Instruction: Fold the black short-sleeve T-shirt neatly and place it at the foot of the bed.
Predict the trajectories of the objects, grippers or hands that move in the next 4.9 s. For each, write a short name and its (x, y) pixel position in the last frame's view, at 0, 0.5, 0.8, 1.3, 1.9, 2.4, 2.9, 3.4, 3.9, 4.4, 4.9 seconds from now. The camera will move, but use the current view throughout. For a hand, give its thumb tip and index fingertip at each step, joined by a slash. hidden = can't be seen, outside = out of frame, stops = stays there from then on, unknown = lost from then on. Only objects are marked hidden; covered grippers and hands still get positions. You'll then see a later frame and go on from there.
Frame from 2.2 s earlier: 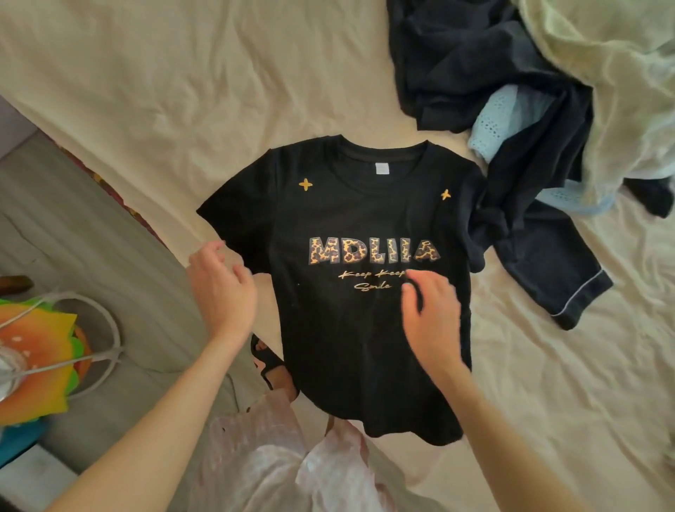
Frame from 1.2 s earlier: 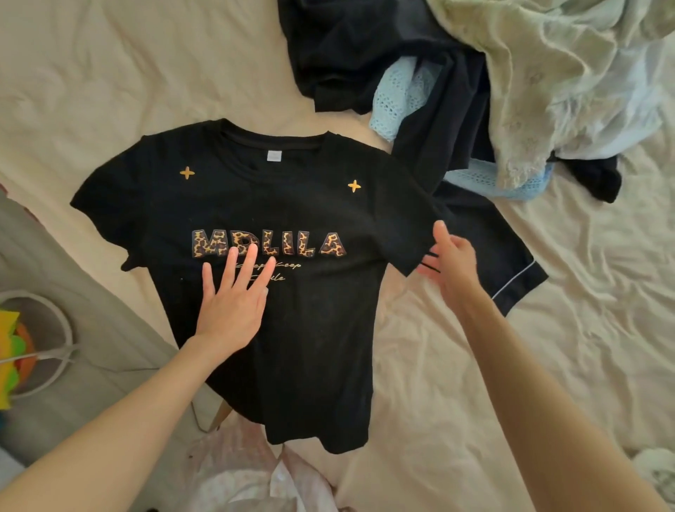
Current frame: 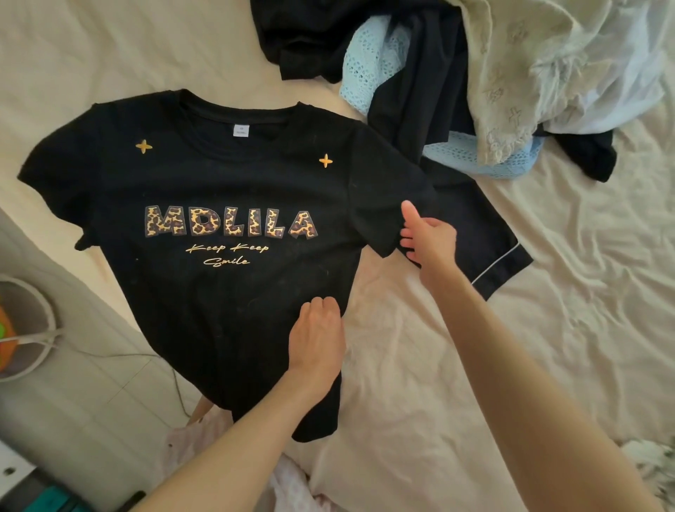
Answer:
black short-sleeve T-shirt: (234, 262) (236, 260) (238, 260) (230, 264) (211, 279) (219, 282) (218, 287) (220, 277) (224, 264) (198, 264) (225, 266)
left hand: (340, 312)/(337, 303) (345, 331)/(346, 324) (214, 344)/(219, 329) (149, 295)/(152, 284) (98, 361)/(100, 364) (112, 428)/(122, 412) (98, 463)/(97, 469) (83, 333)/(92, 322) (55, 163)/(28, 141) (17, 136)/(11, 133) (100, 200)/(102, 192)
right hand: (404, 203)/(402, 224) (420, 240)/(418, 241) (328, 339)/(332, 346) (333, 334)/(329, 347) (361, 341)/(355, 367) (339, 389)/(334, 401) (352, 430)/(349, 446) (251, 326)/(272, 292) (94, 257)/(90, 218) (83, 234)/(81, 225) (183, 223)/(192, 227)

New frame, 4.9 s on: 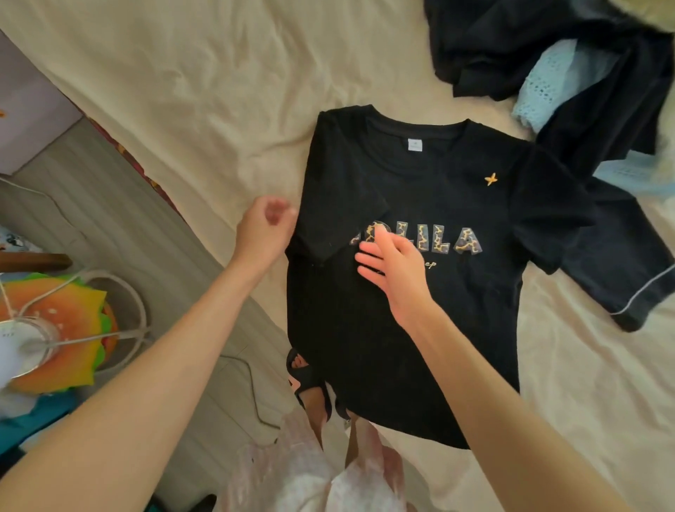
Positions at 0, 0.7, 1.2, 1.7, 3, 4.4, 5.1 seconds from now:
black short-sleeve T-shirt: (406, 272) (400, 275) (402, 276) (413, 279) (426, 274) (402, 272) (419, 311)
left hand: (292, 205)/(287, 197) (300, 240)/(284, 222) (373, 265)/(365, 222) (403, 184)/(397, 177) (497, 166)/(474, 156) (303, 393)/(299, 383) (263, 414)/(277, 414)
right hand: (374, 230)/(370, 234) (412, 225)/(411, 220) (561, 241)/(540, 249) (470, 276)/(467, 269) (485, 262)/(500, 268) (505, 382)/(520, 373) (556, 445)/(548, 445)

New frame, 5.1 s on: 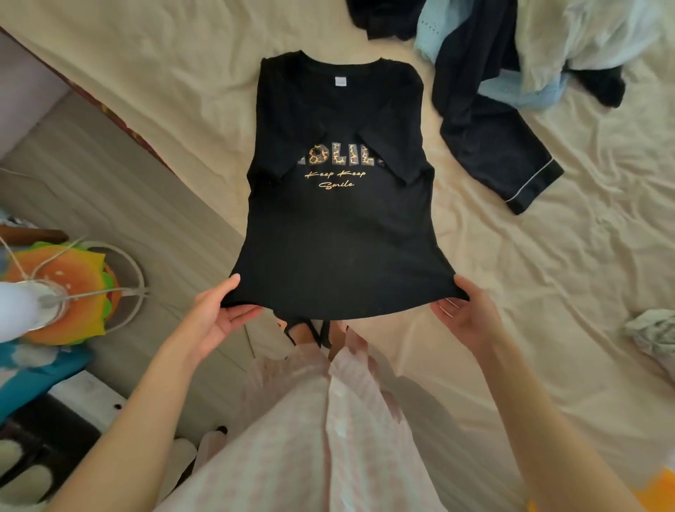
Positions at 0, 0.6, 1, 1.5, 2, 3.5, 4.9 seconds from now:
black short-sleeve T-shirt: (342, 190) (344, 122) (343, 128) (343, 143) (399, 132) (400, 173) (392, 161)
left hand: (240, 277)/(250, 277) (242, 48)/(252, 60) (260, 158)/(251, 167) (252, 171)/(252, 176) (419, 189)/(417, 162) (353, 195)/(360, 187) (357, 150)/(347, 142)
right hand: (450, 279)/(444, 279) (459, 77)/(445, 90) (439, 170)/(441, 185) (428, 199)/(426, 203) (461, 172)/(436, 182) (445, 208)/(442, 218) (434, 159)/(427, 168)

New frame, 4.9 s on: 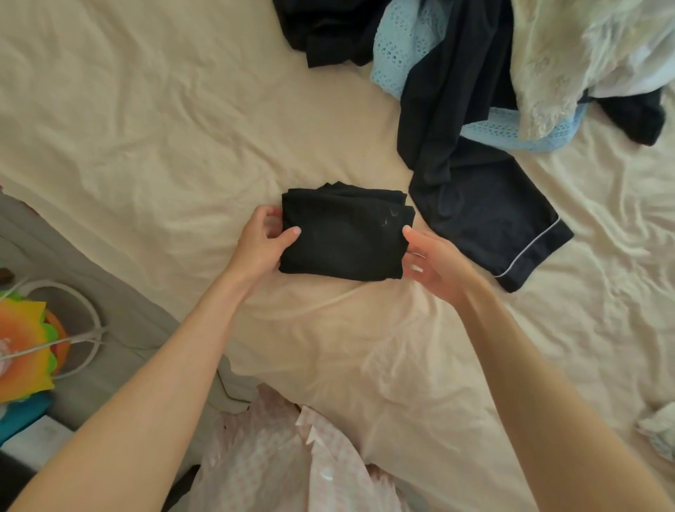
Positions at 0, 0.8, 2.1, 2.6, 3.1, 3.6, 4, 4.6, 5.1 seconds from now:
black short-sleeve T-shirt: (345, 232) (337, 339) outside outside outside outside outside outside outside
left hand: (295, 223)/(285, 210) (251, 374)/(249, 356) outside outside outside outside outside outside outside
right hand: (399, 230)/(394, 233) (411, 396)/(410, 379) outside outside outside outside outside outside outside

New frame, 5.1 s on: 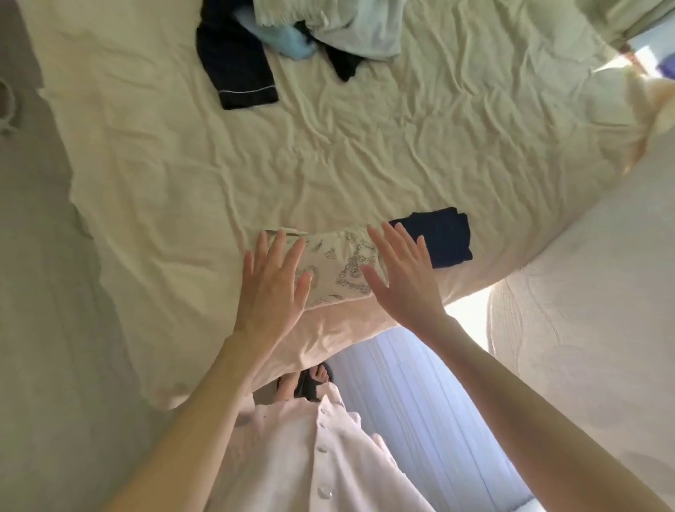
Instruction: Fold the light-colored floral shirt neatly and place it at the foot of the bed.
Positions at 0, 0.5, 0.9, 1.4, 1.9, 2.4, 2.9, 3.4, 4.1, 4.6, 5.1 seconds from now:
light-colored floral shirt: (290, 11) (290, 11) (290, 11) (290, 11) (290, 11) (290, 11) (290, 11) (290, 11) outside outside outside
left hand: (306, 269)/(298, 234) outside outside outside outside outside outside outside outside outside outside
right hand: (363, 263)/(370, 225) (139, 354)/(140, 298) outside outside outside outside outside outside outside outside outside

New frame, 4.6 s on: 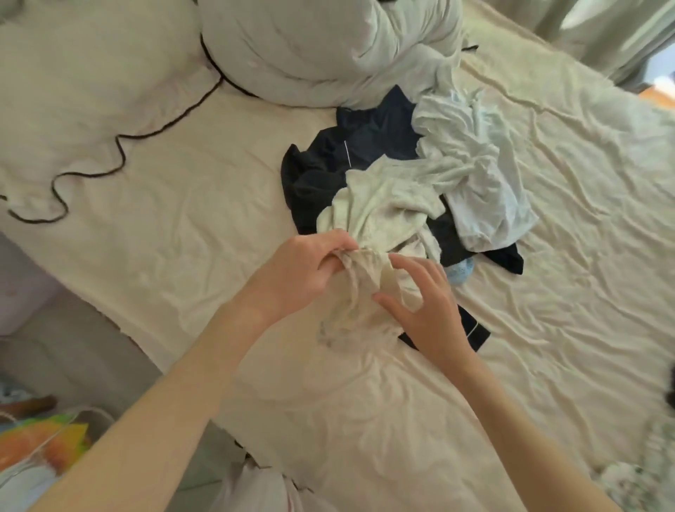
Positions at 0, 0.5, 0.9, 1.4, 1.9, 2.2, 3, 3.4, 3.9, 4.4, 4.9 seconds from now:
light-colored floral shirt: (374, 243) (138, 337) (63, 271) outside outside (17, 255) (68, 267) outside (112, 206) (148, 305) (125, 327)
left hand: (343, 256)/(355, 251) outside unknown
right hand: (374, 294)/(388, 258) (76, 442)/(116, 318) unknown

